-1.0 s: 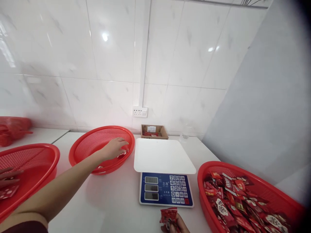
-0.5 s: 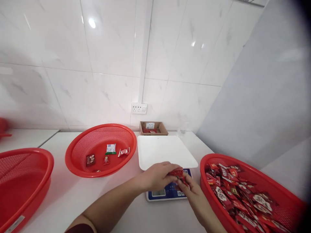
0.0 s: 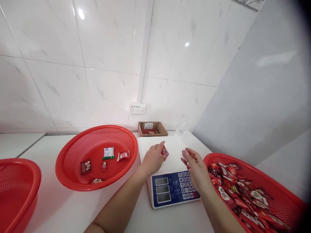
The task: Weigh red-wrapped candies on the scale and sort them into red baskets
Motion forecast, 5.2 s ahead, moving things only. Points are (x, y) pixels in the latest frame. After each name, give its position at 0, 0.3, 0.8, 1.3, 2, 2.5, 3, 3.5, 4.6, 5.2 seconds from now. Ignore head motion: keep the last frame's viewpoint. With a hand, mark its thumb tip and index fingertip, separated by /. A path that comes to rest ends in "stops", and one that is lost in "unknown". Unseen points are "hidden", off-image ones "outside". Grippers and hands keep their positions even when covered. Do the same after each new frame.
round pink and white cartoon candy packet: (185, 155) (175, 155) (183, 157) stops
handful of small red candies: hidden hidden hidden hidden hidden hidden (258, 196) (181, 154) (175, 158) (170, 158)
left hand: (164, 156)/(165, 142) (160, 150)/(159, 138) (167, 157)/(166, 145) (177, 165)/(177, 156) (176, 164)/(178, 157) (177, 164)/(178, 158) (176, 164)/(178, 157) (168, 156)/(169, 149) (175, 176)/(175, 168) (171, 172)/(171, 161)
right hand: (186, 151)/(185, 149) (172, 150)/(174, 144) (209, 161)/(208, 156) (249, 211)/(243, 204) (255, 230)/(242, 197) (278, 208)/(268, 203) (253, 195)/(254, 198) (185, 158)/(185, 159) (177, 148)/(174, 140) (175, 157)/(168, 151)

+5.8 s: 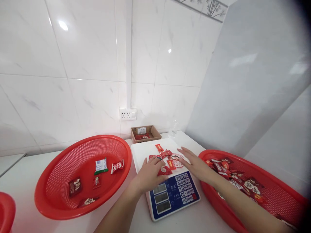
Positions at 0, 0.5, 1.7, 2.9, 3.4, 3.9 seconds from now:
red packet with white dots: hidden hidden hidden hidden (267, 207) (173, 160)
left hand: (168, 178)/(169, 167) (169, 168)/(170, 162) (170, 169)/(168, 162) (169, 169)/(169, 163) (168, 168)/(169, 163) (166, 180)/(166, 167)
right hand: (180, 159)/(177, 150) (259, 212)/(251, 199) (266, 217)/(258, 212) unknown

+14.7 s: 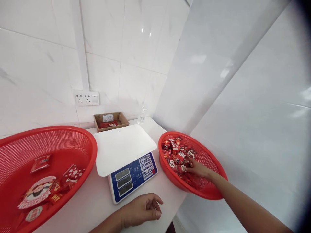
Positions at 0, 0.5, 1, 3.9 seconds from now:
right hand: (184, 169)/(183, 159) (186, 154)/(184, 146) (172, 169)/(173, 159) (183, 152)/(182, 150)

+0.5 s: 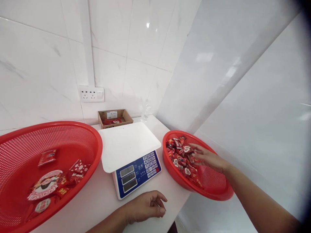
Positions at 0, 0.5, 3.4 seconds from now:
right hand: (191, 154)/(189, 145) (176, 167)/(177, 158) (188, 151)/(187, 149)

